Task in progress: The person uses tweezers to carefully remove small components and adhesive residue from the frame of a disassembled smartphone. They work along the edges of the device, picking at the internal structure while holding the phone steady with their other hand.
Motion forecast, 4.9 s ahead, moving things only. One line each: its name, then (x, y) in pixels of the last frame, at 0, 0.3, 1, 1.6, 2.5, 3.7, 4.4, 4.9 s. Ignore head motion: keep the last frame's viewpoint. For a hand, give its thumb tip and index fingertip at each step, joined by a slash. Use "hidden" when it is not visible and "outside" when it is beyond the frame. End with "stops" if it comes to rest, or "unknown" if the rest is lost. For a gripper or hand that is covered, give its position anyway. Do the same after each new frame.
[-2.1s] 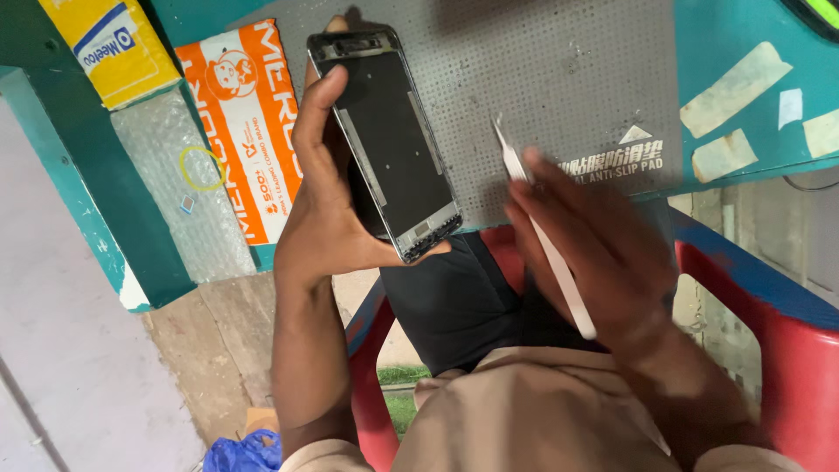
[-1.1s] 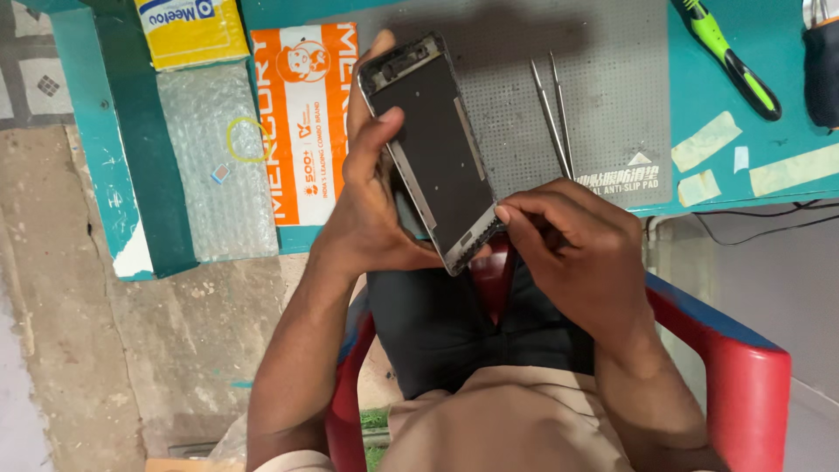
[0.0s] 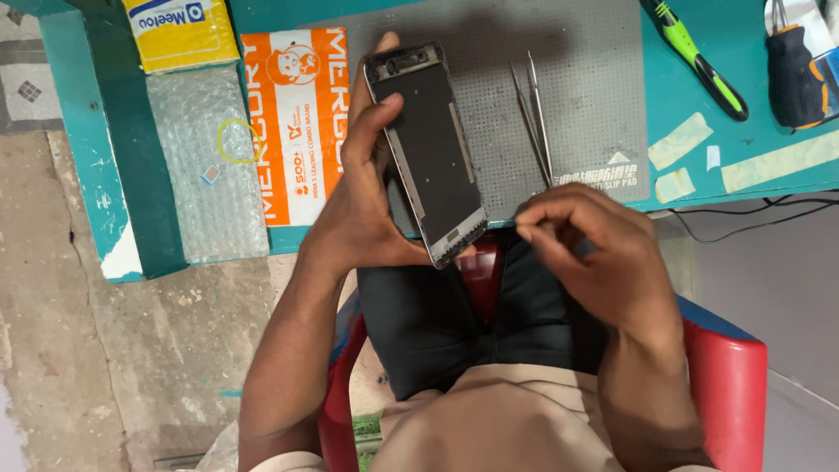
disassembled smartphone: (427, 153) (427, 154) (436, 159) (444, 167) (434, 137) stops
metal tweezers: (537, 128) (537, 128) (617, 170) (593, 179) (553, 262) (530, 258) (529, 256) (539, 263)
left hand: (467, 258)/(387, 105) (471, 250)/(385, 105) (464, 248)/(411, 88) (460, 263)/(426, 97) (472, 241)/(408, 72) (467, 239)/(408, 72) (465, 240)/(403, 80) (465, 239)/(404, 78)
right hand: (524, 230)/(526, 218) (539, 205)/(547, 181) (617, 186)/(648, 164) (546, 155)/(569, 136) (527, 264)/(534, 235) (517, 264)/(513, 236) (514, 263)/(513, 233) (525, 271)/(523, 239)

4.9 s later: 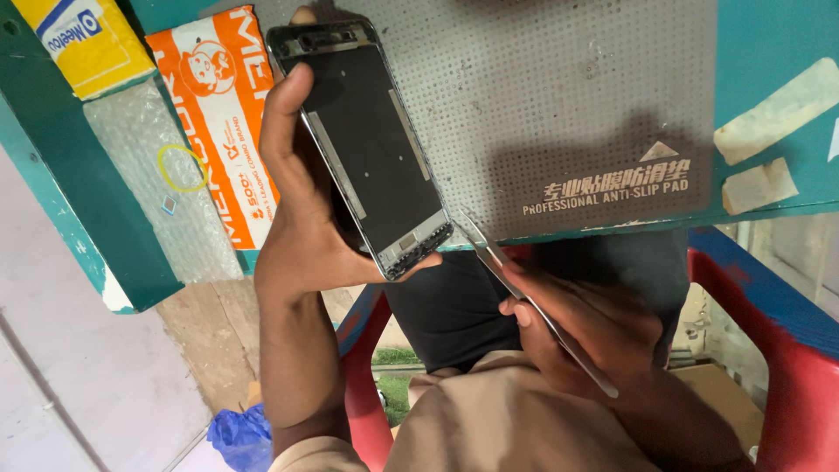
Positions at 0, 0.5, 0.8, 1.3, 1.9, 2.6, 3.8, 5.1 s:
metal tweezers: (530, 299) (533, 303) (523, 286) (528, 298) (528, 288) (525, 281) (534, 313) (533, 315)
right hand: (520, 295)/(515, 260) (525, 298)/(518, 263) (509, 287)/(507, 245) (510, 294)/(510, 255) (511, 285)/(506, 243) (507, 278)/(494, 231) (521, 306)/(520, 272) (517, 308)/(513, 269)

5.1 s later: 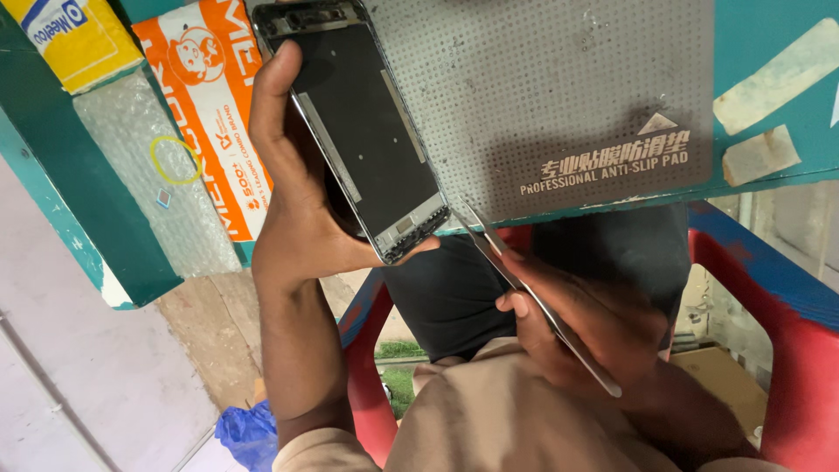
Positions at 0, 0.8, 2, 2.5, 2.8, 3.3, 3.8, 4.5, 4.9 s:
disassembled smartphone: (353, 128) (352, 126) (351, 126) (348, 122) (321, 149) (281, 187) (284, 228) (270, 227) (268, 235)
metal tweezers: (534, 296) (532, 295) (527, 294) (551, 275) (574, 109) (540, 70) stops
left hand: (444, 245)/(282, 68) (443, 243)/(284, 66) (442, 242)/(283, 66) (441, 239)/(269, 64) (436, 259)/(211, 103) (432, 278)/(144, 176) (426, 286)/(167, 259) (429, 291)/(143, 259) (427, 285)/(136, 280)
right hand: (518, 291)/(512, 249) (512, 288)/(512, 249) (512, 287)/(512, 250) (528, 268)/(533, 231) (580, 129)/(545, 78) (464, 244)/(448, 211) (464, 232)/(470, 227) (473, 245)/(466, 240) (457, 224)/(454, 216)

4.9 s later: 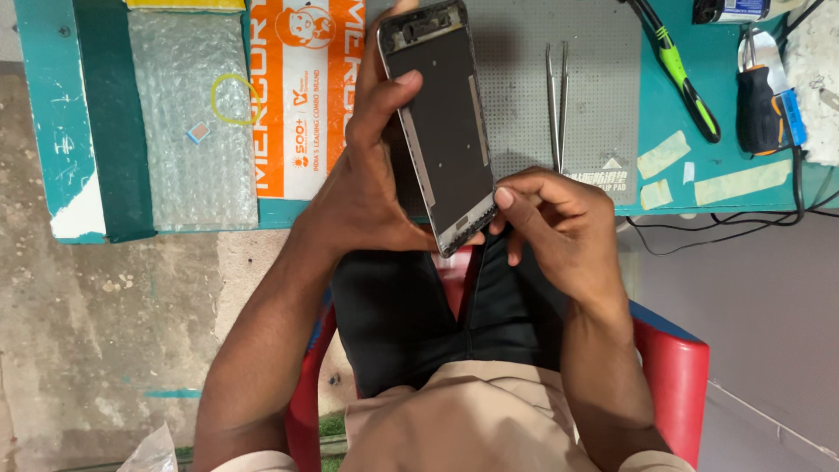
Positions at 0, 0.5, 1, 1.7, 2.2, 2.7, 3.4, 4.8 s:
disassembled smartphone: (438, 125) (440, 125) (426, 109) (420, 107) (425, 108) (422, 107) (432, 108) (445, 138)
green and black toothbrush: (674, 63) (674, 63) (621, 140) (546, 248) (556, 260) (557, 260) (550, 248) (536, 218)
left hand: (486, 227)/(408, 85) (476, 233)/(416, 77) (487, 231)/(370, 61) (484, 226)/(375, 67) (482, 228)/(382, 64) (485, 227)/(376, 62) (486, 230)/(394, 67) (481, 241)/(416, 88)
right hand: (505, 193)/(494, 194) (511, 201)/(502, 197) (671, 9)/outside (509, 203)/(513, 168) (533, 216)/(536, 179) (522, 210)/(532, 180) (516, 193)/(520, 160) (513, 176)/(502, 125)

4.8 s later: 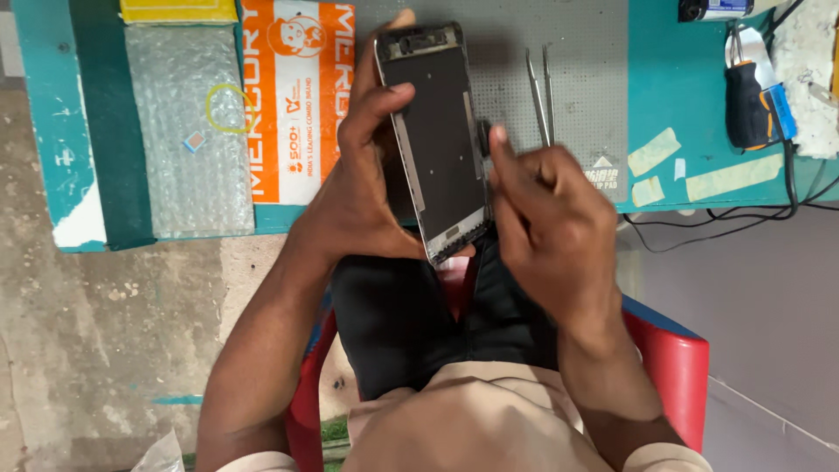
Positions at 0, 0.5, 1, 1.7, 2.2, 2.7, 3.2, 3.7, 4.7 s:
disassembled smartphone: (435, 142) (431, 120) (433, 120) (426, 125) (424, 117) (431, 121) (424, 128) (424, 133) (432, 133)
metal tweezers: (543, 118) (543, 118) (543, 118) (543, 118) (558, 138) (698, 124) (671, 151) (616, 172) (534, 174)
green and black toothbrush: (527, 220) (545, 295) (554, 243) (698, 119) stops
left hand: (474, 243)/(404, 92) (471, 242)/(387, 75) (480, 237)/(386, 67) (486, 213)/(388, 61) (482, 207)/(389, 47) (482, 204)/(392, 53) (479, 224)/(396, 46) (476, 222)/(358, 45) (472, 227)/(366, 40)
right hand: (504, 179)/(491, 129) (509, 256)/(499, 214) (535, 193)/(545, 155) (610, 150)/(654, 106) (564, 166)/(579, 129) (689, 171)/(724, 127) (652, 200)/(680, 135) (606, 211)/(593, 163) (482, 213)/(492, 203)

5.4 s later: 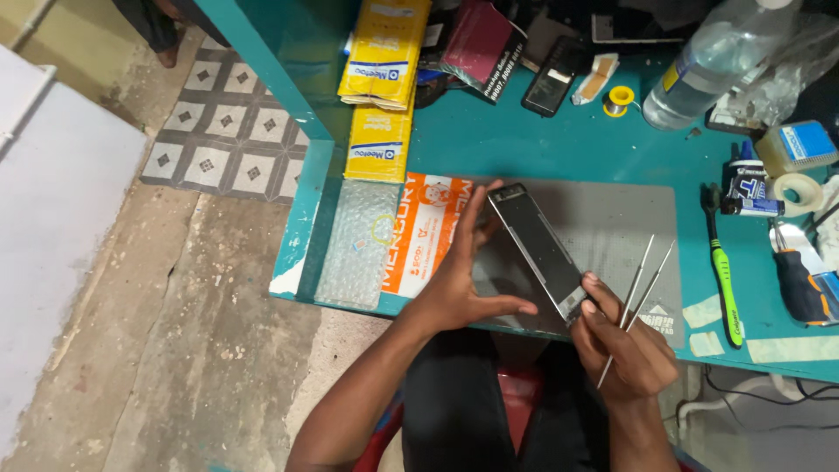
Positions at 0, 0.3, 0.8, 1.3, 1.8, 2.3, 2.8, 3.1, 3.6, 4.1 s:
disassembled smartphone: (539, 253) (523, 267) (525, 264) (508, 254) (517, 272) (509, 280) stops
metal tweezers: (631, 312) (617, 320) (603, 308) (607, 306) (644, 346) (639, 354) (633, 259) (617, 252) (609, 254) (598, 257)
left hand: (531, 315)/(478, 185) (513, 318)/(465, 213) (526, 306)/(485, 216) (533, 329)/(478, 226) (540, 324)/(516, 254) (528, 330)/(515, 253) (517, 328)/(493, 261) (518, 326)/(484, 257) (520, 326)/(492, 251) (525, 326)/(497, 254)
right hand: (583, 303)/(590, 301) (565, 311)/(578, 312) (563, 312)/(572, 306) (565, 318)/(568, 306) (662, 360)/(641, 321) (608, 331)/(630, 314) (587, 267)/(611, 255) (574, 263)/(601, 247) (577, 259)/(604, 247) (573, 262)/(595, 249)

